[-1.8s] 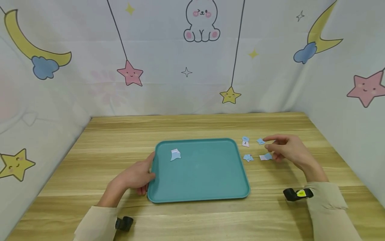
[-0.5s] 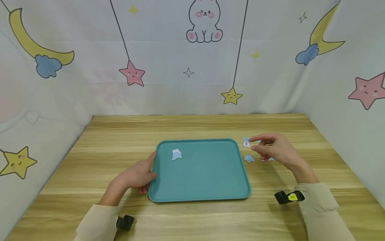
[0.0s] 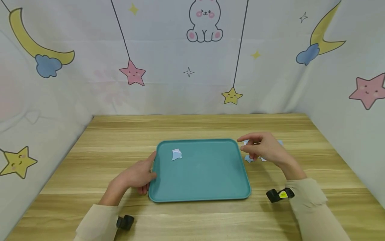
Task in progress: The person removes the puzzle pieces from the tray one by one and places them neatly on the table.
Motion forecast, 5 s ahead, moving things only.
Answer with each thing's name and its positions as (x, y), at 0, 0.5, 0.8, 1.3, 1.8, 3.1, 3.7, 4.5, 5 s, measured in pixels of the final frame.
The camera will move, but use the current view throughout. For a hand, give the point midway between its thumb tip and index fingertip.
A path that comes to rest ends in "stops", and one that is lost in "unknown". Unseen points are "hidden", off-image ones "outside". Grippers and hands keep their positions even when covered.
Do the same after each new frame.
right hand: (236, 145) (228, 144) (223, 144) (215, 146) (206, 148) (192, 150) (187, 152) (182, 153) (178, 153)

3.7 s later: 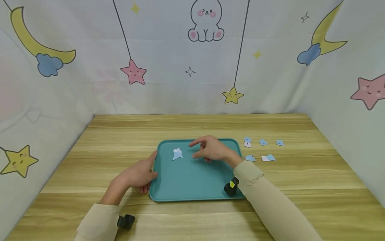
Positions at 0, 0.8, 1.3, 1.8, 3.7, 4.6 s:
light blue and white puzzle piece: (177, 154) (177, 154) (177, 154) (177, 154) (188, 153) (192, 152)
right hand: (187, 151) (182, 153) (178, 152) (177, 152) (187, 151) (191, 150)

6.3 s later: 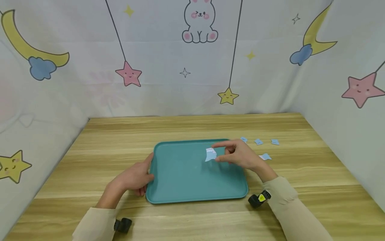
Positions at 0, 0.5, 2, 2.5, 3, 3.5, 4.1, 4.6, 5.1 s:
light blue and white puzzle piece: (211, 155) (217, 155) (238, 154) (246, 152) (251, 152) (258, 150) (266, 148) (276, 149) (279, 152)
right hand: (210, 153) (217, 154) (237, 153) (245, 151) (250, 151) (256, 149) (265, 147) (275, 149) (278, 151)

